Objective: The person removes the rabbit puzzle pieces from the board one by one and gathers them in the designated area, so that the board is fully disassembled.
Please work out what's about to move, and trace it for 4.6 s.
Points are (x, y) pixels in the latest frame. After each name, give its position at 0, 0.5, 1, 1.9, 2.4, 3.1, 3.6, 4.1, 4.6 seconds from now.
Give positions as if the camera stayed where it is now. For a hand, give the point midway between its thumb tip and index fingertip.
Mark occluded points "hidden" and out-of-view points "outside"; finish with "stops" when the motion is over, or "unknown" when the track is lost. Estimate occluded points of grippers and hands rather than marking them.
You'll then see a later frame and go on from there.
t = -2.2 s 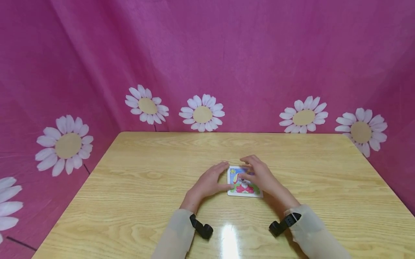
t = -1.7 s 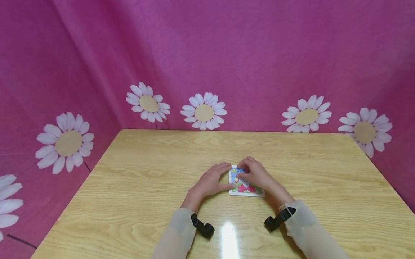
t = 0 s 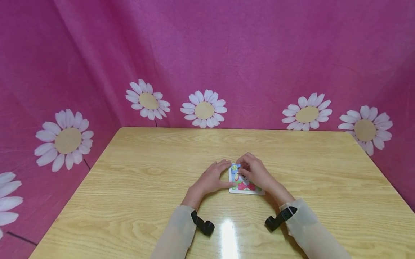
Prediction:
blue corner puzzle piece with yellow-green motif: (235, 168) (235, 167) (243, 169) (261, 169) (271, 169) (272, 169) (271, 169) (270, 170) hidden
right hand: (239, 165) (240, 165) (248, 164) (265, 165) (274, 166) (276, 165) (273, 166) (272, 165) (257, 167)

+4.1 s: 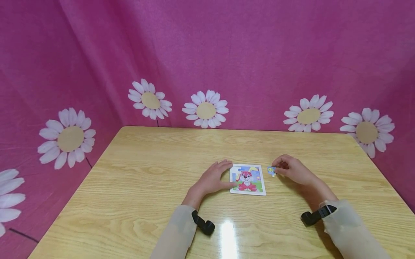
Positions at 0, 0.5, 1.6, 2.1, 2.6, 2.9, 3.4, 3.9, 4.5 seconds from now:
blue edge puzzle piece with red patch: (246, 169) (246, 169) (245, 169) (245, 169) (245, 169) (245, 169) (247, 168) (255, 169) (267, 169)
right hand: (273, 166) (258, 167) (249, 168) (249, 168) (249, 167) (250, 166) (252, 165) (260, 166) (272, 166)

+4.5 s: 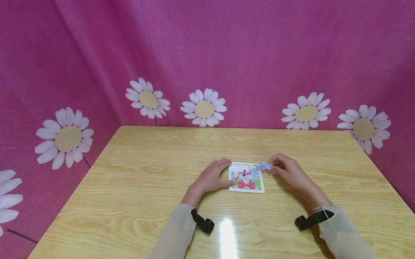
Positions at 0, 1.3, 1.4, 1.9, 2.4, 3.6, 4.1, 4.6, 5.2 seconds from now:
blue edge puzzle piece with red patch: (266, 167) (285, 168) (285, 168) (284, 168) (284, 168) hidden hidden hidden hidden
right hand: (270, 164) (289, 166) (290, 166) (288, 165) (288, 165) (255, 168) stops

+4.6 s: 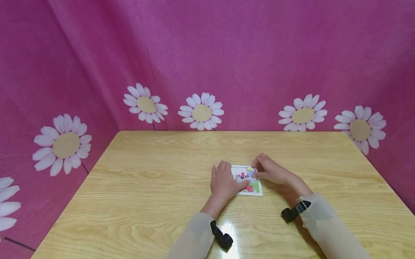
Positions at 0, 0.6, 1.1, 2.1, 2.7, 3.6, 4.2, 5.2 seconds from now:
blue corner puzzle piece with yellow ear: (251, 171) (251, 170) (252, 170) (274, 170) (287, 171) (300, 171) stops
right hand: (254, 170) (253, 168) (256, 166) (276, 166) (289, 167) (302, 167) (301, 167) (293, 167)

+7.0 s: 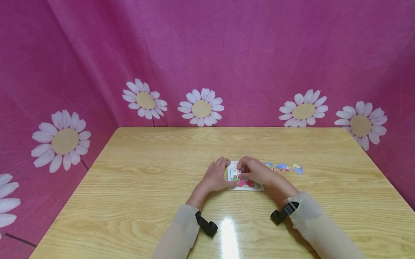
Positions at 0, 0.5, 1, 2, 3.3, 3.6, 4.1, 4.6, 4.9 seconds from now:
blue edge puzzle piece with drooping yellow ear: (234, 173) (235, 173) (235, 173) (255, 173) (271, 176) (271, 176) (271, 177) hidden hidden
right hand: (240, 171) (241, 169) (241, 169) (261, 170) (275, 173) (276, 172) (275, 173) (263, 172) (252, 172)

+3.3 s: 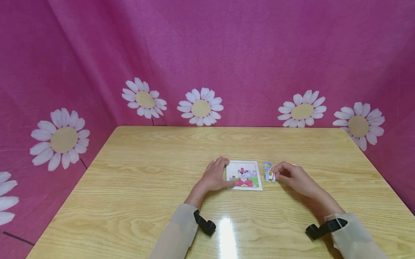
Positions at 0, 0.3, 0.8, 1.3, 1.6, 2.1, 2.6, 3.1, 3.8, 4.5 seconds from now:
rabbit face puzzle piece: (243, 173) (243, 173) (243, 173) (243, 173) (243, 173) (244, 173) (243, 173) (242, 172) (244, 172) (261, 174)
right hand: (274, 173) (275, 172) (274, 173) (262, 172) (250, 171) (244, 171) (244, 170) (244, 169) (246, 165) (263, 168)

